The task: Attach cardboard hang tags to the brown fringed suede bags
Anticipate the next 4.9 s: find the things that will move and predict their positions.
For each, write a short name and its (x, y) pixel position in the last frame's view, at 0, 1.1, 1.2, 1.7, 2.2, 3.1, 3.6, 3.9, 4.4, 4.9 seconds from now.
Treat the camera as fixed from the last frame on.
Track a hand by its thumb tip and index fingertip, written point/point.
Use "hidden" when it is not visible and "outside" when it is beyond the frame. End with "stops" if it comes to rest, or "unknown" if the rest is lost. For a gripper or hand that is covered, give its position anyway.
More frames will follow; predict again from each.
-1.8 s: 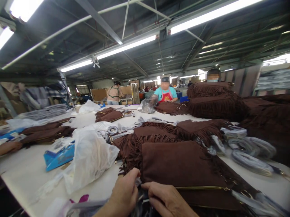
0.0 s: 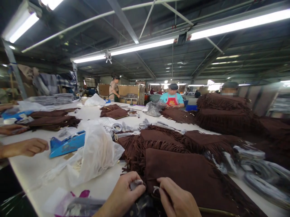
cardboard hang tag with white string: (156, 190) (150, 186) (150, 186) (147, 185) hidden hidden hidden (145, 193) (145, 183) (146, 181)
left hand: (142, 187)/(140, 191) (144, 190)/(139, 193) (143, 188)/(139, 192) (139, 190)/(142, 192) (137, 190)/(140, 193) (138, 189)/(140, 190) (136, 204)/(146, 206) (136, 187)/(138, 194) (143, 169)/(144, 175) (144, 181)/(143, 188)
right hand: (164, 190)/(159, 194) (154, 183)/(156, 193) (154, 185)/(155, 195) (153, 184)/(153, 195) (150, 185)/(153, 193) (147, 199)/(150, 211) (149, 202)/(148, 212) (150, 197)/(143, 196) (144, 176)/(145, 183) (147, 174)/(147, 179)

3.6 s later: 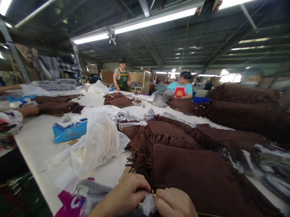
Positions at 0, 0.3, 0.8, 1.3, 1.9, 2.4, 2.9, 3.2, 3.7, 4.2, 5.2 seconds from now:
cardboard hang tag with white string: hidden (153, 188) (154, 180) (155, 177) (156, 175) (156, 175) (160, 204) (156, 189) (154, 173) (154, 178) hidden
left hand: (143, 198)/(153, 201) (143, 181)/(144, 188) (152, 164)/(153, 171) (153, 176)/(151, 184) (149, 174)/(147, 181) (150, 173)/(149, 178) (148, 170)/(144, 172) (143, 165)/(138, 166) (139, 161)/(137, 161) (151, 173)/(155, 177) (147, 175)/(158, 176)
right hand: (159, 202)/(156, 209) (159, 194)/(151, 192) (154, 172)/(154, 180) (156, 170)/(156, 174) (156, 175)/(156, 173) (156, 176)/(157, 173) outside/(155, 205) (161, 188)/(155, 191) (157, 176)/(156, 176) (154, 181)/(150, 182) (195, 202)/(201, 207)

